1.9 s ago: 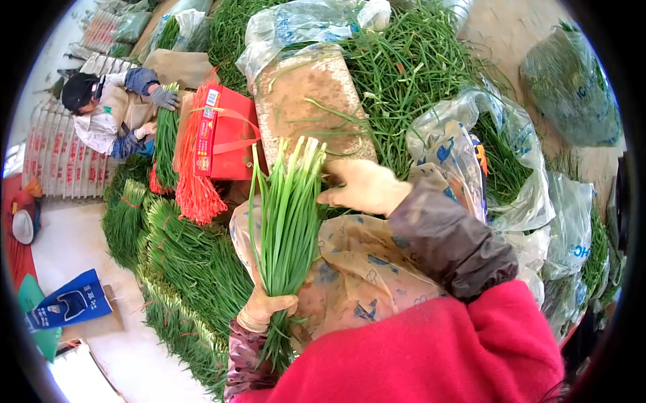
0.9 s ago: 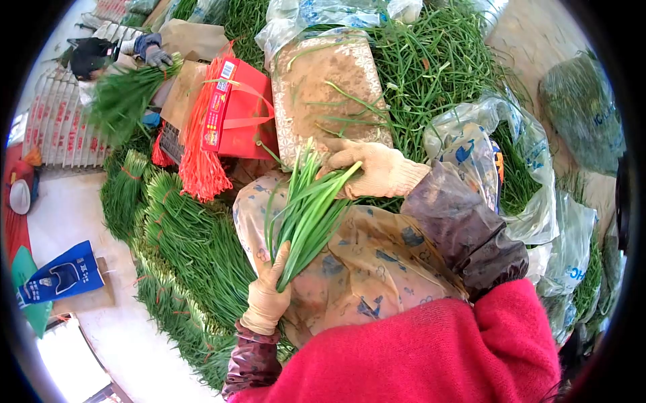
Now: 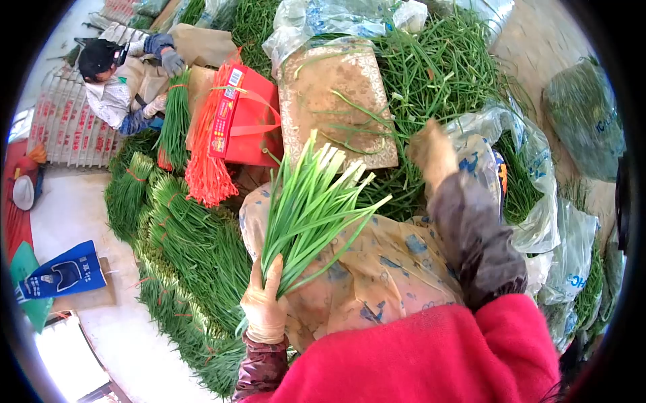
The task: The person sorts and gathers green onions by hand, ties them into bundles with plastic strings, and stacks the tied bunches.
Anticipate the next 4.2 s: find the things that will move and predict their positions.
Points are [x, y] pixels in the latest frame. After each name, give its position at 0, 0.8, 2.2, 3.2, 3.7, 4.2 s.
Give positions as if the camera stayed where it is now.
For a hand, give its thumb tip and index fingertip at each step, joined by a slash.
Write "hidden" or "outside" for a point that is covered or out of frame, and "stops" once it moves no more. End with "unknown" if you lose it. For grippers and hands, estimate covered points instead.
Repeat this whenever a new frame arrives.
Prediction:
bunch of green onions: [303, 224] [348, 251] [357, 255] [364, 251] [361, 255] [363, 249]
left hand: [274, 289]/[279, 255] [331, 289]/[305, 212] [345, 265]/[352, 257] [352, 264]/[359, 258] stops
right hand: [431, 121]/[419, 122] [366, 161]/[330, 176] [434, 83]/[435, 85] [354, 174]/[364, 170] [353, 213]/[360, 196] [413, 72]/[418, 55]

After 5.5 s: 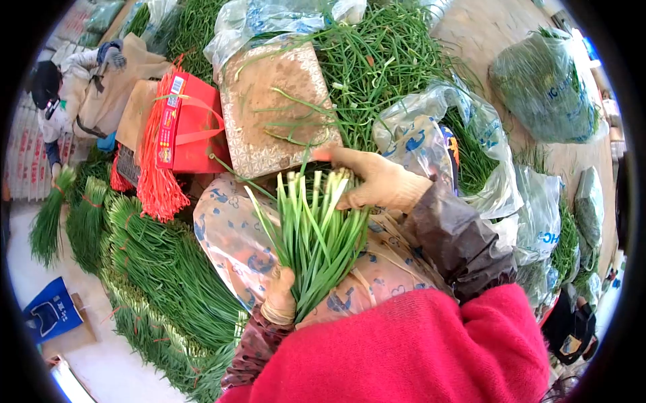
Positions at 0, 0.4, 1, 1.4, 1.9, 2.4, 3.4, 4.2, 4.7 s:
bunch of green onions: [315, 242] [306, 243] [311, 241] [326, 253] [316, 246] [318, 244] [316, 104] [267, 224] [211, 246]
left hand: [294, 270]/[305, 247] [302, 276]/[302, 258] [304, 278]/[302, 261] [321, 290]/[320, 265] [310, 281]/[313, 259] [295, 263]/[315, 246] [256, 243]/[254, 228] [324, 237]/[260, 152] [169, 236]/[149, 199]
right hand: [340, 205]/[322, 156] [317, 166]/[319, 147] [331, 197]/[318, 169] [330, 164]/[310, 144] [356, 107]/[342, 78] [357, 210]/[292, 161] [321, 56]/[323, 45] [177, 248]/[162, 141] [358, 236]/[343, 182]

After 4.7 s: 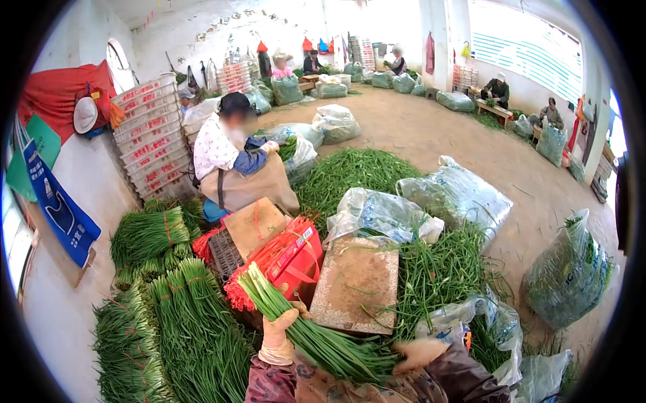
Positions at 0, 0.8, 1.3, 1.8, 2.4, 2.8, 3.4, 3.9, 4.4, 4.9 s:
bunch of green onions: [313, 334] [374, 329] [349, 340] [360, 338] [344, 336] [337, 315] [415, 274] [445, 261] [391, 292] [392, 279]
red plastic string: hidden hidden hidden hidden hidden [247, 293] [252, 266] [380, 253] [366, 280] [371, 257]
left hand: [298, 313]/[287, 288] [283, 353]/[281, 352] [299, 354]/[296, 357] [265, 332]/[263, 333] [243, 300]/[244, 301] [233, 297]/[234, 296] [221, 273]/[223, 263] [364, 251]/[367, 251] [356, 254]/[360, 254] [355, 249]/[369, 236]
right hand: [391, 371]/[392, 342] [360, 354]/[363, 341] [348, 365]/[357, 343] [349, 361]/[354, 342] [345, 362]/[353, 339] [357, 330]/[358, 310] [428, 283]/[430, 270] [455, 274]/[459, 252] [397, 279]/[392, 275] [377, 278]/[373, 270]

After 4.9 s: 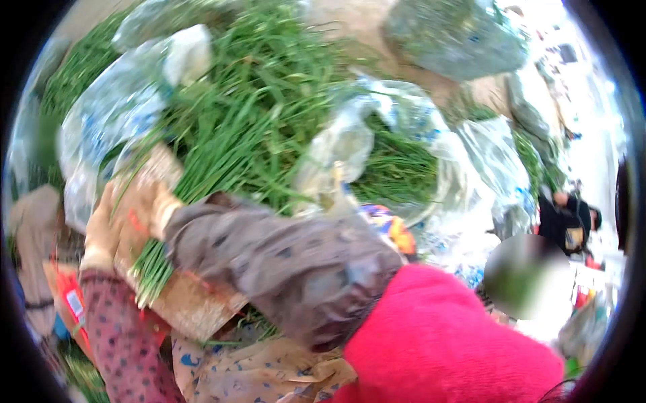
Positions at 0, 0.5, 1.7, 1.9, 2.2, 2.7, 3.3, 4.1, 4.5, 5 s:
bunch of green onions: [197, 186] [181, 198] stops
bunch of green onions: hidden hidden [409, 209] [398, 149] [432, 132] [358, 150] [160, 371] [254, 399] outside outside
left hand: [119, 220]/[111, 182] [161, 264]/[152, 215] [377, 195]/[388, 173] [374, 193]/[379, 170] [401, 183]/[387, 163] [493, 196]/[436, 134] [194, 348]/[189, 317] [230, 401]/[235, 363] outside/[253, 387] outside
right hand: [175, 237]/[159, 229] [392, 200]/[387, 181] [429, 189]/[421, 183] [431, 170]/[428, 163] [435, 152]/[426, 159] [448, 244]/[434, 206] outside/[167, 382] outside [291, 395]/[262, 367] [289, 399]/[274, 402]

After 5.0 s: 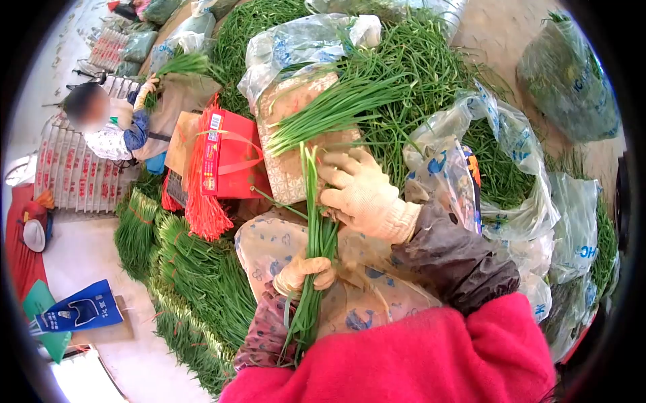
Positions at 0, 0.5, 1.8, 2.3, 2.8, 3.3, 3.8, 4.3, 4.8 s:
bunch of green onions: [317, 247] [322, 253] [335, 256] [404, 85] [325, 148] [304, 177] [285, 191] [253, 201] [259, 210]
left hand: [324, 260]/[337, 255] [328, 281]/[334, 261] [324, 285]/[348, 261] [290, 264]/[299, 258] [298, 176]/[284, 110] [299, 150]/[305, 134] [254, 153]/[262, 142] [206, 186]/[206, 172] [221, 202]/[221, 189]
right hand: [334, 209]/[328, 191] [411, 107]/[422, 83] [341, 191]/[325, 179] [405, 2]/outside [275, 86]/[270, 78] [293, 97]/[298, 88] [332, 183]/[329, 172] [338, 147]/[334, 127] [297, 179]/[296, 174]

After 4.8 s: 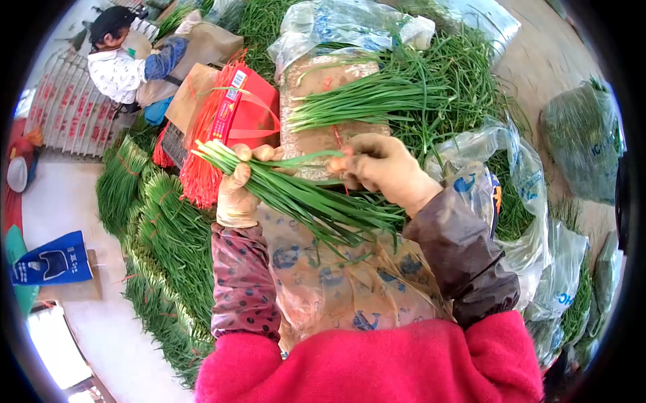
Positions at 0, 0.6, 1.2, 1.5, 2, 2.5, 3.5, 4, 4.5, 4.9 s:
bunch of green onions: [288, 191] [293, 199] [301, 215] [296, 221] [308, 208] [346, 208] [345, 108] [357, 110] [353, 114] [348, 116]
left hand: [244, 172]/[246, 156] [271, 175]/[273, 158] [279, 180]/[281, 164] [277, 189]/[278, 171] [295, 179]/[300, 168] [370, 216]/[373, 177] [302, 135]/[283, 108] [337, 129]/[327, 87] [333, 116]/[327, 88] [350, 116]/[354, 94]
right hand: [342, 166]/[339, 160] [362, 235]/[355, 220] [384, 237]/[369, 231] [388, 212]/[369, 196] [375, 246]/[365, 227] [331, 188]/[299, 145] [348, 117]/[336, 105] [348, 113]/[342, 101] [368, 88]/[366, 86] [365, 87]/[359, 84]

